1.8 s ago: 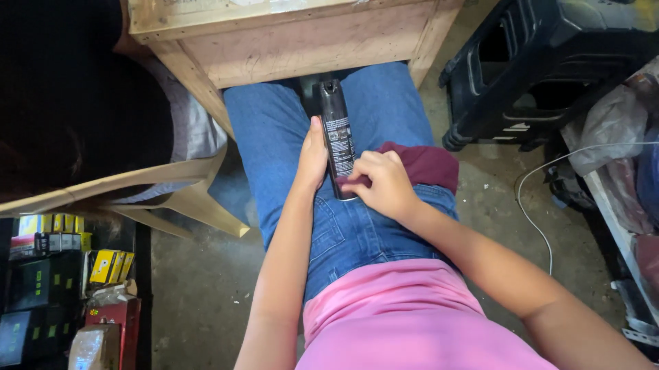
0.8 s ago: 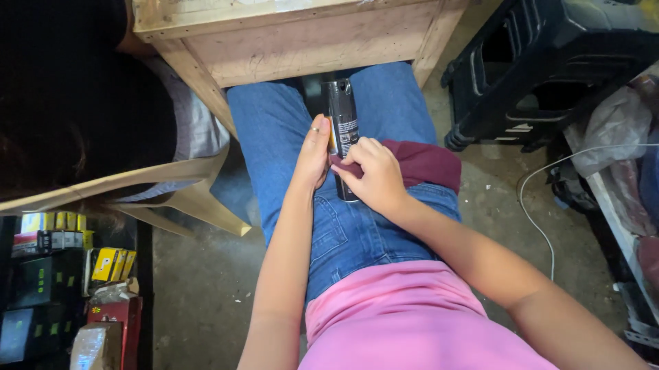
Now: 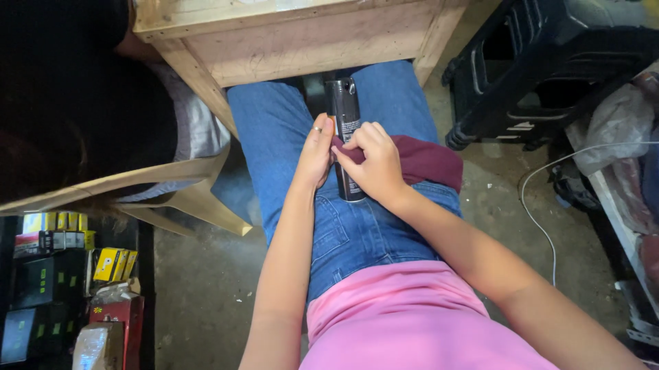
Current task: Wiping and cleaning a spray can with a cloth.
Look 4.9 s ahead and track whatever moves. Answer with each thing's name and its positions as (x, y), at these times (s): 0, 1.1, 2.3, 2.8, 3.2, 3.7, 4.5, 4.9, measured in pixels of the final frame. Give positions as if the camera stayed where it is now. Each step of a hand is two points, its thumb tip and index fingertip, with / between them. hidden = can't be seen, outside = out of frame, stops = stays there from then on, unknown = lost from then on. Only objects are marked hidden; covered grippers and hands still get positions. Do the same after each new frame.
maroon cloth: (420, 161) (423, 159) (429, 154) (394, 159) stops
left hand: (328, 120)/(341, 120) (326, 115)/(333, 109) (334, 117)/(343, 111) stops
right hand: (334, 150)/(350, 150) (349, 189)/(361, 180) (346, 118)/(363, 116) (349, 113)/(362, 112) (351, 107)/(361, 111) (356, 116)/(366, 118) (354, 121)/(350, 106) (352, 115)/(353, 108)

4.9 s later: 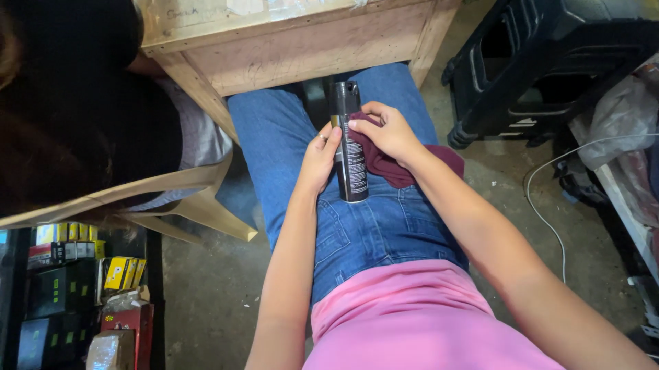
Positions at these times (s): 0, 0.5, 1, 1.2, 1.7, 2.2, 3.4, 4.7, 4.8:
maroon cloth: (391, 164) (393, 167) (428, 173) (430, 173) (432, 170) (423, 172) (429, 173) stops
left hand: (339, 130)/(343, 118) (340, 130)/(343, 118) (327, 125)/(334, 120) (328, 128)/(335, 124) (321, 123)/(330, 124) (325, 126)/(335, 125) stops
right hand: (350, 124)/(350, 117) (350, 128)/(351, 118) (352, 209)/(363, 133) (345, 185)/(357, 127) (349, 152)/(354, 147) (345, 191)/(345, 186) (357, 196)/(365, 187) (355, 194)/(364, 185) (354, 189)/(362, 181)

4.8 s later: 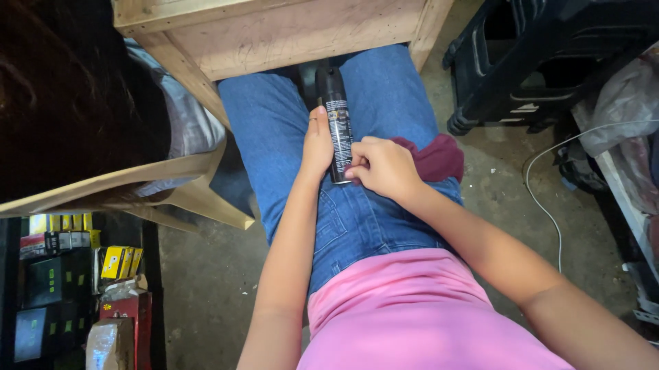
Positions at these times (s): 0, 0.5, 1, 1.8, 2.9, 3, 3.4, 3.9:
left hand: (324, 106)/(330, 107) (324, 107)/(331, 108) (323, 105)/(327, 105) (322, 106)/(326, 108) (321, 106)/(328, 109) (321, 107)/(327, 109) (323, 109)/(328, 113) (322, 110)/(331, 122)
right hand: (352, 177)/(361, 168) (353, 182)/(363, 175) (353, 174)/(360, 166) (351, 180)/(360, 169) (329, 183)/(348, 171) (327, 182)/(345, 171) (349, 181)/(363, 174) (356, 180)/(364, 174)

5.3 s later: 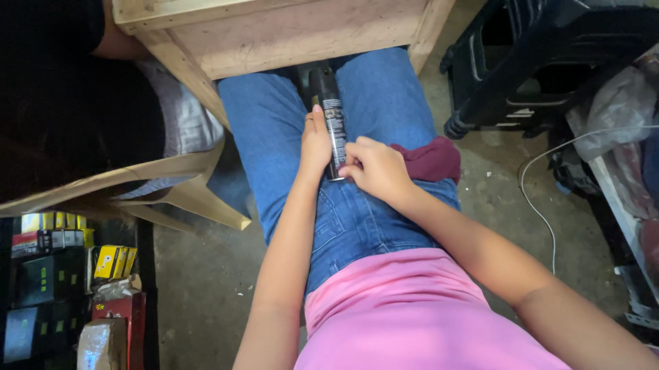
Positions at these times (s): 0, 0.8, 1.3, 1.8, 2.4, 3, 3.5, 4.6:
left hand: (317, 105)/(326, 116) (298, 106)/(326, 114) (318, 111)/(327, 108) (321, 112)/(328, 118) (317, 123)/(350, 128) (310, 121)/(347, 128) (305, 122)/(346, 129) (307, 117)/(342, 133)
right hand: (343, 175)/(355, 168) (350, 165)/(353, 163) (350, 181)/(345, 169) (359, 178)/(355, 170) (373, 179)/(368, 173) (341, 170)/(355, 162) (352, 186)/(360, 178) (345, 180)/(354, 174)

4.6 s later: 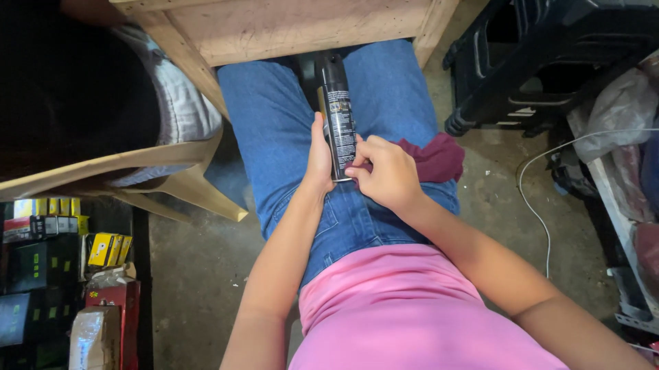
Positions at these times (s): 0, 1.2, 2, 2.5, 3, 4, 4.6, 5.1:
left hand: (316, 106)/(351, 124) (310, 112)/(350, 119) (311, 112)/(350, 120) (310, 110)/(351, 122) (311, 109)/(352, 121) (320, 106)/(357, 128) (334, 106)/(356, 120) (323, 103)/(360, 123)
right hand: (352, 174)/(361, 168) (367, 166)/(376, 171) (376, 163)/(369, 153) (352, 183)/(352, 168) (349, 168)/(360, 171) (375, 183)/(364, 177) (371, 180)/(360, 175) (361, 179)/(350, 175)

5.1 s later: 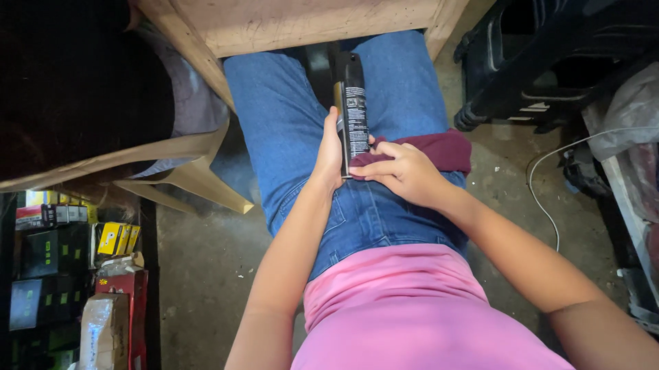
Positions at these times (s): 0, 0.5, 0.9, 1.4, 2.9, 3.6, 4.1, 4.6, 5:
maroon cloth: (432, 150) (432, 151) (433, 152) (434, 152) (435, 135) (435, 146) (433, 150) (434, 148) (440, 152)
left hand: (327, 101)/(364, 121) (334, 104)/(365, 123) (333, 102)/(366, 123) (331, 103)/(364, 124) (322, 113)/(369, 138) (331, 100)/(349, 108) (333, 109)/(354, 117) (336, 99)/(353, 110) (340, 104)/(352, 113)
right hand: (364, 178)/(354, 174) (365, 174)/(354, 169) (369, 167)/(358, 163) (368, 166)/(357, 162) (358, 111)/(347, 110) (364, 182)/(360, 176) (356, 181)/(357, 180) (359, 182)/(361, 179) (361, 171)/(365, 170)

